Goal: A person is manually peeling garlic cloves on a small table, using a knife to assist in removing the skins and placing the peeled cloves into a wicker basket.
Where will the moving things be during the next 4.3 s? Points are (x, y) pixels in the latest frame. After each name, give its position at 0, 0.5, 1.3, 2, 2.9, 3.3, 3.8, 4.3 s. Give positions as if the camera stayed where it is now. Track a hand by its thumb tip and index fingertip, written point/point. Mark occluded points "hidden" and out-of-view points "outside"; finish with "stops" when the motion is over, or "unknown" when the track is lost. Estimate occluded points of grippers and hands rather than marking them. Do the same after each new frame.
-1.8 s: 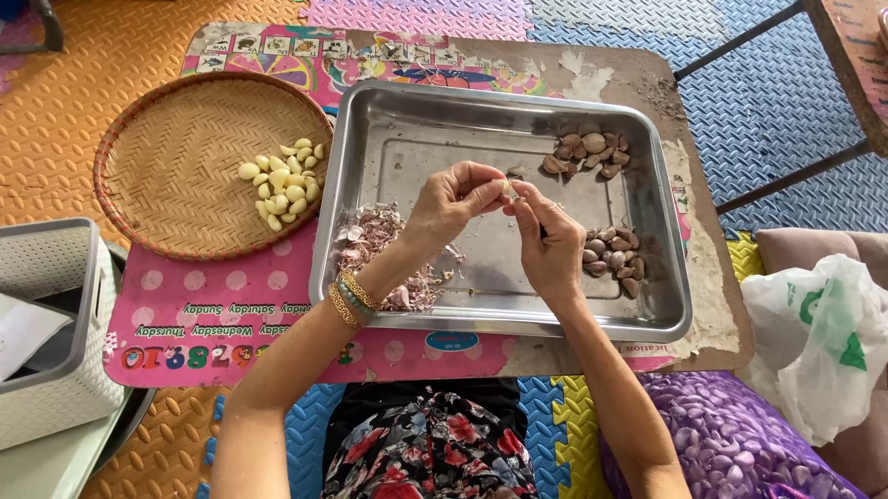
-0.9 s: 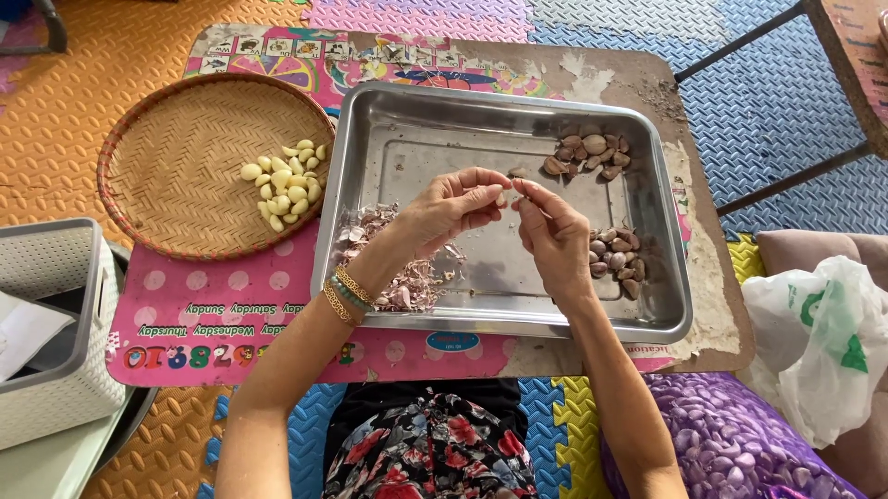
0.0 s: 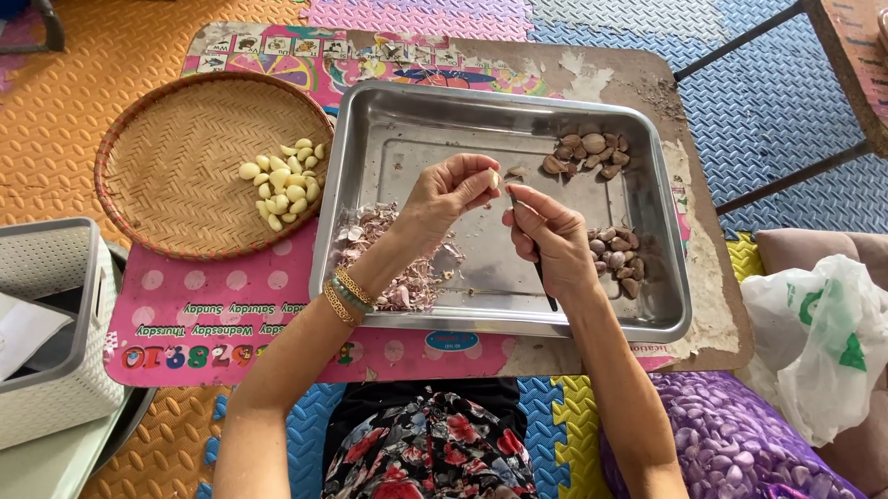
small black-handled knife: (534, 252) (536, 239) (536, 235) (616, 250) (636, 163) (596, 163) (570, 196) (522, 255)
garlic clove: (494, 180) (497, 179) (501, 209) (444, 175) hidden hidden hidden hidden
garlic clove: hidden hidden hidden hidden hidden hidden (532, 190) (477, 225)
left hand: (489, 173)/(495, 163) (498, 189)/(503, 166) (506, 220)/(506, 207) (442, 180)/(441, 171) (411, 190)/(410, 185) (490, 228)/(501, 226) (488, 211)/(492, 181) (472, 236)/(476, 215)
right hand: (523, 210)/(517, 186) (528, 202)/(529, 188) (513, 205)/(518, 192) (603, 179)/(600, 180) (617, 165)/(614, 158) (585, 168)/(586, 159) (538, 195)/(536, 189) (487, 210)/(484, 232)

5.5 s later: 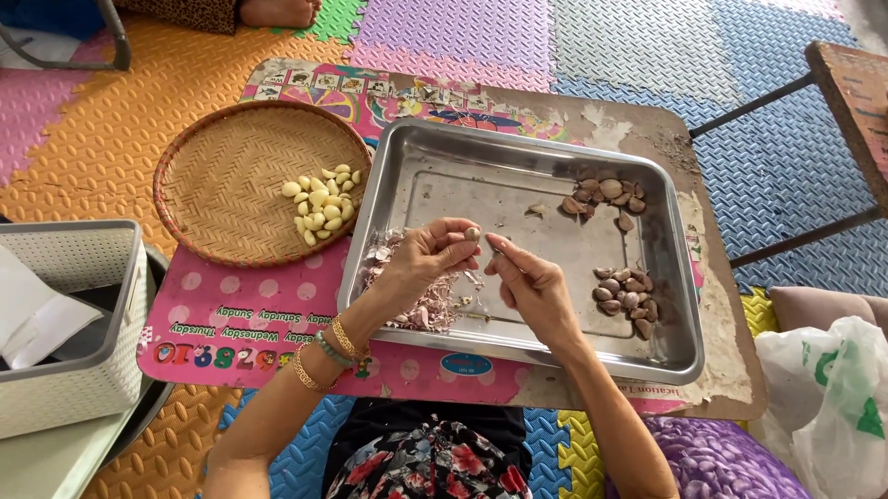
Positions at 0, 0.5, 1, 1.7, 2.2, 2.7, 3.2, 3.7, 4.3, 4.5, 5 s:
small black-handled knife: (501, 256) (497, 256) (493, 258) (488, 259) (494, 254) (497, 257) (507, 269) (508, 260) (502, 259) (507, 262) (523, 254)
garlic clove: (472, 234) (476, 241) (476, 243) (477, 243) (485, 240) (489, 244) (487, 242) (485, 246) (484, 238) (483, 235) (473, 229)
left hand: (471, 242)/(476, 229) (474, 249)/(475, 231) (470, 249)/(477, 232) (475, 252)/(477, 233) (484, 248)/(483, 232) (488, 253)/(487, 235) (482, 251)/(481, 225) (485, 257)/(482, 230) (486, 248)/(484, 227) (485, 244)/(485, 225) (477, 236)/(469, 218)
right hand: (501, 262)/(491, 236) (500, 264)/(489, 238) (499, 267)/(487, 238) (491, 263)/(484, 237) (497, 259)/(491, 234) (501, 260)/(497, 239) (510, 255)/(502, 239) (513, 251)/(505, 235) (506, 254)/(498, 236) (513, 254)/(505, 237) (528, 249)/(523, 229)

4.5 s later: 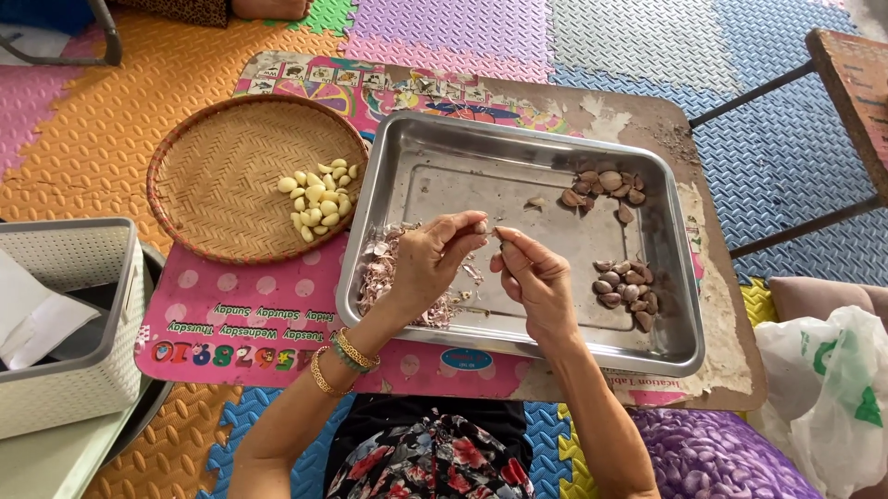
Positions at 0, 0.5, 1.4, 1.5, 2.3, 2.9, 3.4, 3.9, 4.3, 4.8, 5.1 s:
small black-handled knife: (504, 255) (521, 246) (493, 253) (493, 253) (490, 251) (498, 248) (491, 246) (496, 248) (508, 248) (494, 253) (503, 250)
left hand: (482, 237)/(482, 218) (474, 229)/(465, 211) (479, 249)/(478, 230) (481, 250)/(479, 231) (477, 247)/(477, 228) (481, 245)/(479, 223) (481, 249)/(473, 222) (482, 242)/(472, 225) (477, 244)/(468, 220) (480, 251)/(471, 226) (483, 247)/(479, 222)
right hand: (510, 247)/(502, 229) (525, 242)/(520, 221) (497, 264)/(489, 235) (499, 264)/(489, 234) (493, 252)/(485, 229) (505, 247)/(498, 227) (498, 254)/(490, 224) (499, 249)/(491, 227) (513, 244)/(502, 229) (500, 254)/(491, 230) (506, 249)/(498, 228)

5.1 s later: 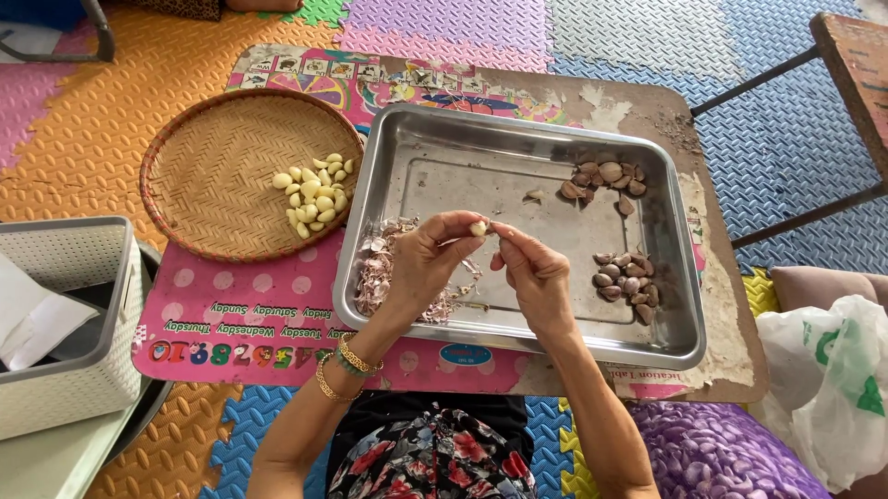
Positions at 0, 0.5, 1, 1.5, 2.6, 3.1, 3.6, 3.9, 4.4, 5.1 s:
small black-handled knife: (499, 245) (507, 241) (496, 247) (499, 247) (515, 239) (493, 239) (493, 242) (497, 240) (502, 233) (515, 224)
left hand: (479, 243)/(475, 218) (479, 245)/(474, 220) (481, 245)/(483, 231) (477, 246)/(480, 228) (467, 230)/(468, 213) (478, 234)/(480, 215) (478, 235)/(479, 221) (482, 232)/(478, 218) (485, 229)/(478, 212) (475, 220)/(471, 206)
right hand: (503, 244)/(494, 223) (510, 249)/(509, 233) (503, 257)/(491, 228) (505, 251)/(491, 228) (523, 238)/(506, 222) (502, 246)/(489, 220) (493, 248)/(481, 220) (498, 241)/(484, 217) (505, 236)/(498, 213) (523, 222)/(515, 196)

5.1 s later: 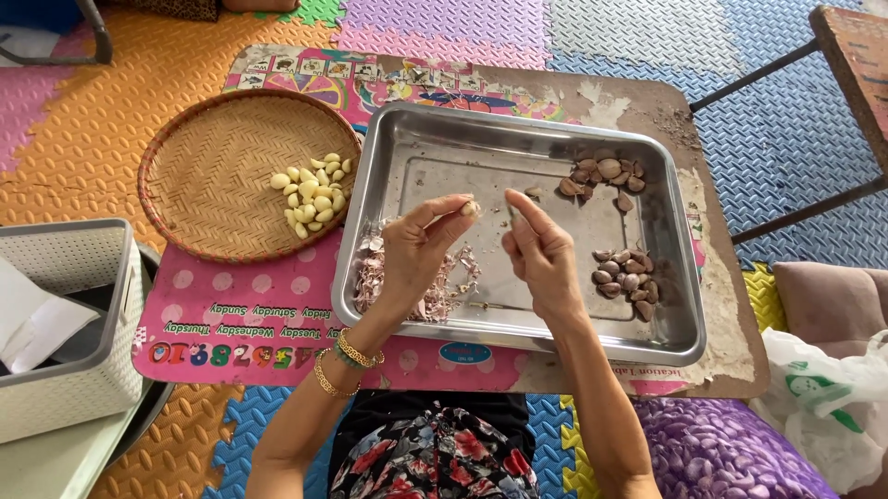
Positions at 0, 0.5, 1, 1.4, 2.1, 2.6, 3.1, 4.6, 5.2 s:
small black-handled knife: (512, 222) (495, 232) (515, 222) (508, 233) (510, 261) (500, 244) (498, 250) (496, 243) (501, 237)
garlic clove: (470, 208) (472, 213) (474, 217) (476, 213) (480, 221) (478, 222) (476, 220) (480, 228) (475, 222)
left hand: (471, 218)/(467, 204) (479, 223)/(471, 206) (474, 227)/(475, 211) (474, 222)/(478, 203) (480, 228)/(489, 211) (492, 227)/(501, 210) (480, 228)/(487, 208) (484, 238)/(482, 222) (480, 237)/(474, 218)
right hand: (520, 219)/(512, 193) (497, 235)/(490, 209) (518, 220)/(510, 195) (515, 231)/(508, 209) (507, 241)/(494, 215) (505, 240)/(495, 215) (501, 242)/(490, 212) (502, 253)/(490, 221) (504, 240)/(491, 215)

